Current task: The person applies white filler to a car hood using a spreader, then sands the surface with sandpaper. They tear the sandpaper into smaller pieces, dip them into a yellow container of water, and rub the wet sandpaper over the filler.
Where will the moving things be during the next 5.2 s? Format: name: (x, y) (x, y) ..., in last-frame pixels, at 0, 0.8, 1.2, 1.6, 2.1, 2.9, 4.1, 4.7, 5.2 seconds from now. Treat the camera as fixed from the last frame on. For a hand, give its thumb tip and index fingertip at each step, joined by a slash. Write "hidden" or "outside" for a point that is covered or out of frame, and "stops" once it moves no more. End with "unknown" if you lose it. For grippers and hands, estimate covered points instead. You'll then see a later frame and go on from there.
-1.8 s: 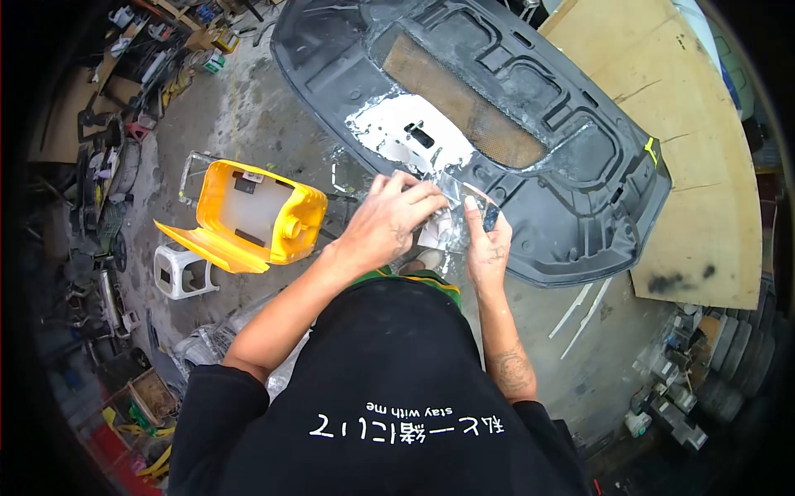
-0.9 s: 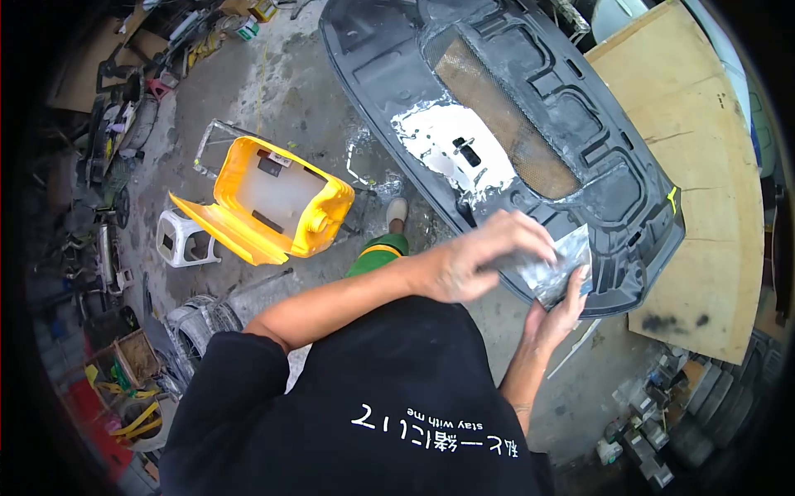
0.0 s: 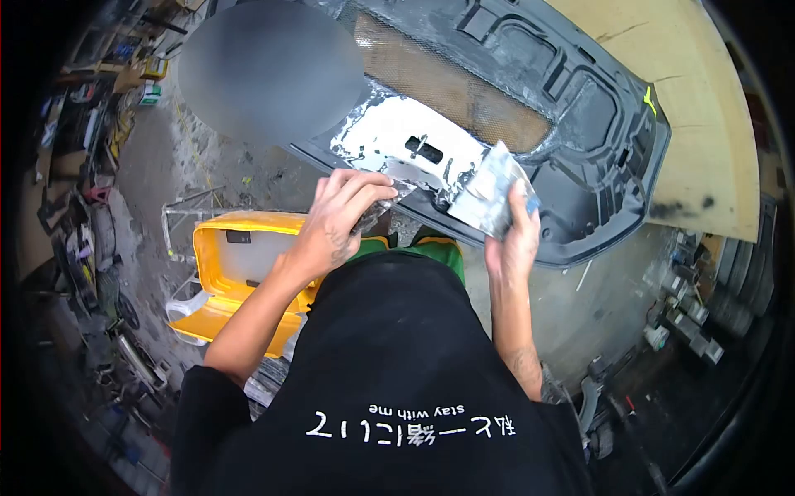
small metal filler spreader: (383, 202) (341, 201) (324, 181) (322, 150) (332, 136) (354, 126) (364, 121) (343, 146) (351, 136)
wide metal scraper with blue handle: (492, 191) (545, 211) (531, 223) (537, 221) (549, 225) (573, 219) (573, 202) (569, 191) (547, 183)
left hand: (358, 212)/(389, 191) (324, 216)/(337, 183) (307, 192)/(314, 157) (310, 152)/(323, 131) (324, 128)/(331, 114) (365, 138)/(357, 121) (366, 126)/(362, 120) (336, 152)/(345, 140) (339, 141)/(353, 118)
right hand: (520, 183)/(512, 169) (566, 206)/(560, 189) (553, 219)/(549, 202) (560, 217)/(556, 199) (568, 224)/(565, 207) (591, 215)/(584, 203) (591, 197)/(583, 186) (586, 184)/(577, 173) (568, 167)/(556, 157)

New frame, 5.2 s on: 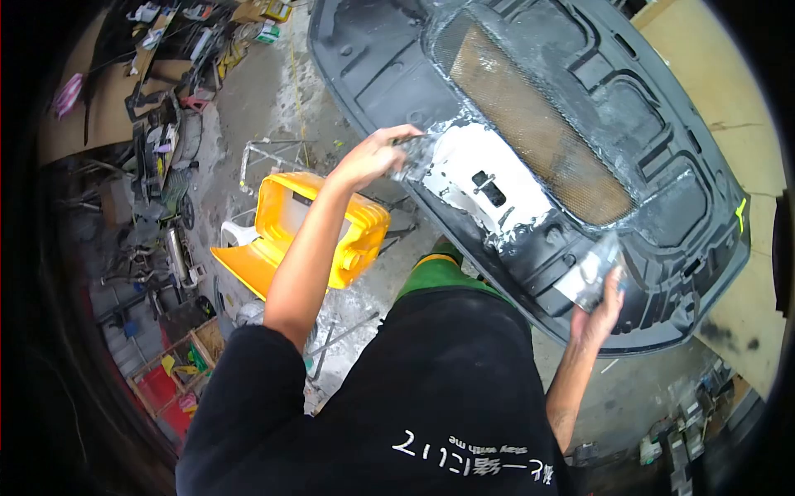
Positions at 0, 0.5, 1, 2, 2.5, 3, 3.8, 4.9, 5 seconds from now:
small metal filler spreader: (414, 156) (459, 245) (434, 240) (478, 138) (465, 137) (479, 143) (461, 219) (463, 151) (451, 161)
wide metal scraper with blue handle: (590, 273) (508, 219) (500, 285) (544, 287) (552, 291) (554, 297) (514, 227) (548, 269) (553, 268)
left hand: (399, 158)/(422, 138) (441, 269)/(456, 270) (409, 256)/(433, 248) (473, 162)/(496, 154) (447, 154)/(471, 149) (462, 158)/(486, 157) (433, 221)/(462, 229) (457, 175)/(475, 169) (440, 179)/(462, 176)
right hand: (617, 267)/(613, 249) (524, 222)/(522, 196) (526, 286)/(532, 265) (568, 294)/(567, 280) (575, 298)/(575, 283) (578, 303)/(577, 289) (538, 229)/(535, 207) (570, 278)/(569, 263) (576, 278)/(575, 263)

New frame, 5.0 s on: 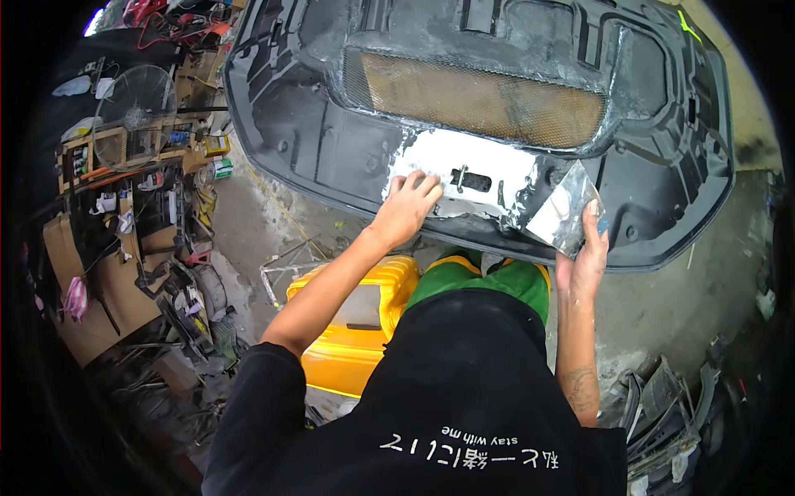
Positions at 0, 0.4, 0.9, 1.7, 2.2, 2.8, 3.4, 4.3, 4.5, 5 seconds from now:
small metal filler spreader: (419, 180) (409, 139) (417, 168) (412, 193) (421, 150) (415, 150) (422, 143) (418, 128) (438, 125) (404, 142)
wide metal scraper with blue handle: (566, 210) (570, 215) (575, 219) (544, 212) (571, 214) (566, 212) (569, 223) (577, 227) (577, 225) (566, 214)
left hand: (420, 202)/(436, 186) (415, 164)/(431, 147) (418, 197)/(437, 184) (404, 217)/(423, 200) (421, 175)/(444, 154) (406, 176)/(434, 159) (410, 172)/(434, 169) (402, 161)/(422, 160) (422, 150)/(442, 148) (388, 157)/(421, 145)
right hand: (592, 203)/(584, 189) (597, 208)/(591, 194) (601, 214)/(594, 199) (569, 202)/(559, 184) (599, 208)/(589, 191) (595, 206)/(584, 190) (597, 217)/(587, 201) (604, 226)/(597, 209) (603, 223)/(597, 206) (593, 211)/(585, 197)

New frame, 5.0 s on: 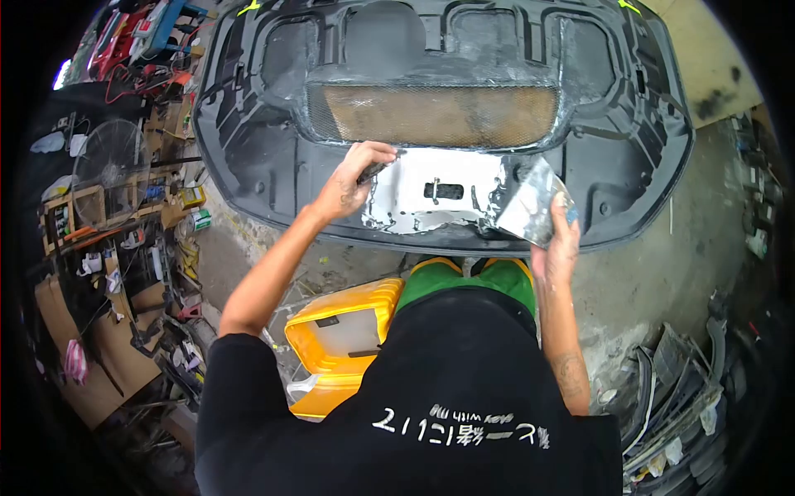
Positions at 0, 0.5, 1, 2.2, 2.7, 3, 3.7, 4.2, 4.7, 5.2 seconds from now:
small metal filler spreader: (376, 165) (420, 189) (408, 149) (385, 158) (406, 150) (390, 167) (402, 157) (401, 165) (393, 195) (416, 153)
wide metal scraper with blue handle: (535, 202) (515, 176) (552, 158) (576, 204) (572, 204) (576, 203) (575, 207) (580, 215) (579, 207) (575, 207)
left hand: (364, 181)/(392, 164) (402, 209)/(424, 199) (397, 172)/(417, 163) (373, 178)/(391, 178) (395, 172)/(412, 171) (380, 190)/(394, 189) (394, 182)/(407, 181) (395, 183)/(414, 170) (383, 214)/(402, 203) (404, 172)/(424, 162)
right hand: (560, 194)/(550, 184) (532, 165)/(519, 151) (574, 151)/(568, 140) (599, 201)/(592, 191) (595, 200)/(586, 191) (601, 198)/(591, 190) (599, 204)/(591, 194) (602, 214)/(595, 203) (603, 205)/(595, 195) (597, 204)/(591, 192)

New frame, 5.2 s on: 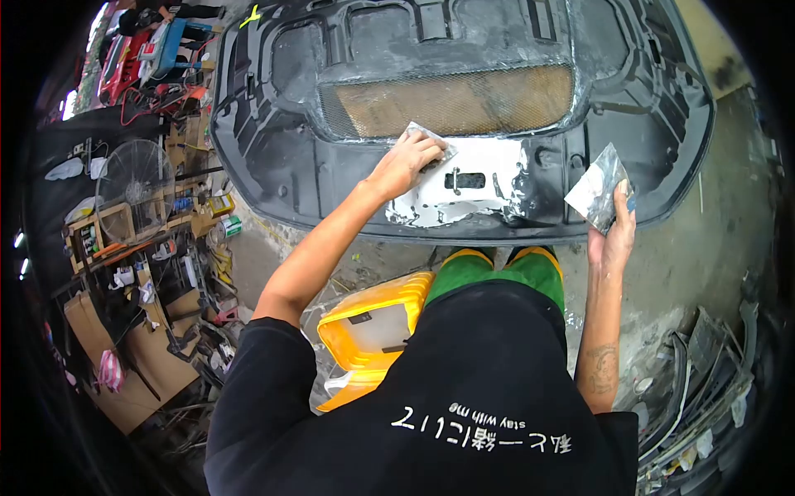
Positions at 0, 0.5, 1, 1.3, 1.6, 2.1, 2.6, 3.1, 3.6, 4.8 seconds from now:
small metal filler spreader: (431, 144) (415, 158) (395, 153) (412, 144) (454, 134) (430, 130) (464, 127) (419, 117) (485, 194) (646, 220)
wide metal scraper with blue handle: (600, 188) (609, 186) (610, 200) (600, 190) (599, 188) (608, 201) (608, 204) (603, 201) (545, 157) (655, 165)
left hand: (422, 164)/(440, 153) (406, 181)/(422, 178) (383, 161)/(401, 145) (394, 161)/(414, 141) (445, 160)/(463, 151) (411, 155)/(429, 154) (441, 152)/(457, 153) (393, 146)/(413, 144) (468, 206)/(496, 182) (622, 252)/(672, 208)
right hand: (622, 184)/(615, 172) (635, 183)/(627, 171) (632, 195)/(627, 185) (625, 184)/(617, 174) (622, 182)/(615, 173) (630, 196)/(623, 189) (630, 202)/(626, 191) (627, 198)/(621, 188) (572, 140)/(558, 122) (683, 150)/(659, 123)

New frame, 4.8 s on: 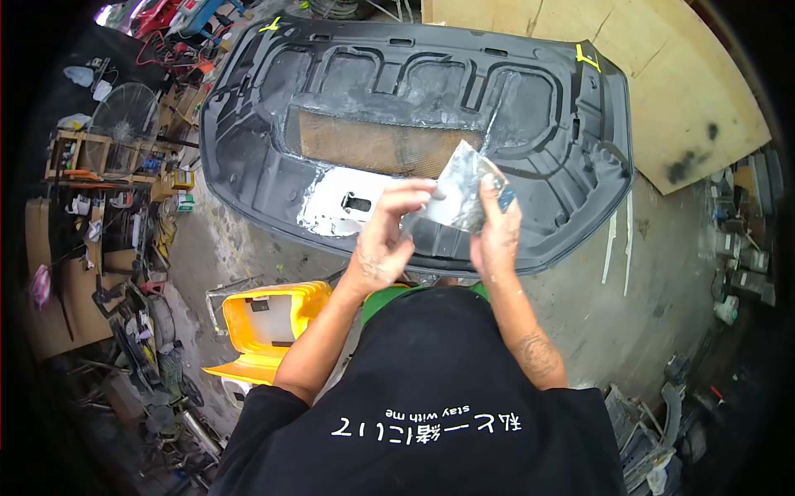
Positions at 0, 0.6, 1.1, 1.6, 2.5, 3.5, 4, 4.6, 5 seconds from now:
small metal filler spreader: (416, 211) (323, 180) (353, 158) (335, 152) (352, 150) (356, 154) (332, 155) (364, 161) (352, 160)
wide metal scraper with blue handle: (465, 188) (496, 228) (496, 356) (492, 411) (487, 401) (487, 396) (485, 398) (481, 400) (479, 405)
left hand: (407, 240)/(426, 197) (306, 198)/(333, 181) (342, 170)/(360, 167) (319, 171)/(335, 171) (331, 162)/(346, 165) (342, 165)/(357, 165) (314, 168)/(326, 173) (352, 174)/(362, 175) (330, 174)/(342, 182)
right hand: (489, 175)/(482, 159) (515, 214)/(511, 204) (507, 354)/(510, 346) (499, 413)/(505, 406) (494, 404)/(499, 398) (493, 400)/(497, 392) (492, 401)/(497, 395) (488, 404)/(492, 397) (488, 408)/(493, 401)

